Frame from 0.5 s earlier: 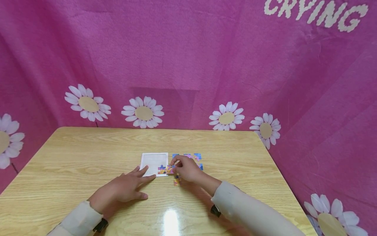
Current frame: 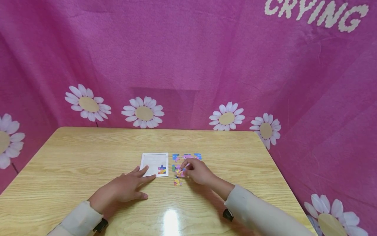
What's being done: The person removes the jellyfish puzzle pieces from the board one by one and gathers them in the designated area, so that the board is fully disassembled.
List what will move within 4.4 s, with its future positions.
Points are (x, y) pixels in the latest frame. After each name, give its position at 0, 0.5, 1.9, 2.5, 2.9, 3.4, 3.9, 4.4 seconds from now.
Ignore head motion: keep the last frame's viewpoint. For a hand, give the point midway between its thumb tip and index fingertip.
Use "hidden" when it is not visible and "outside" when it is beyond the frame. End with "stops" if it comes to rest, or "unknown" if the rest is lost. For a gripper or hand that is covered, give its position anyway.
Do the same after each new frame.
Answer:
yellow and pink puzzle edge piece: (181, 173) (189, 177) (189, 181) stops
right hand: (185, 169) (194, 173) (194, 175) (188, 169) (178, 166) (168, 166) stops

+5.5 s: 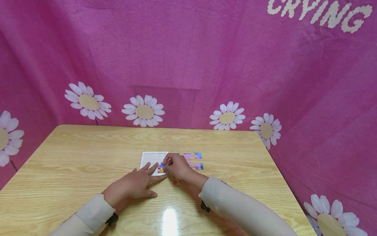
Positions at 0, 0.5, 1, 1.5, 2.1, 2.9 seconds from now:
blue, pink and yellow puzzle corner piece: (162, 168) (163, 168) (170, 168) (180, 170) (192, 174) (201, 178)
right hand: (168, 165) (169, 164) (175, 164) (185, 166) (198, 169) (206, 173)

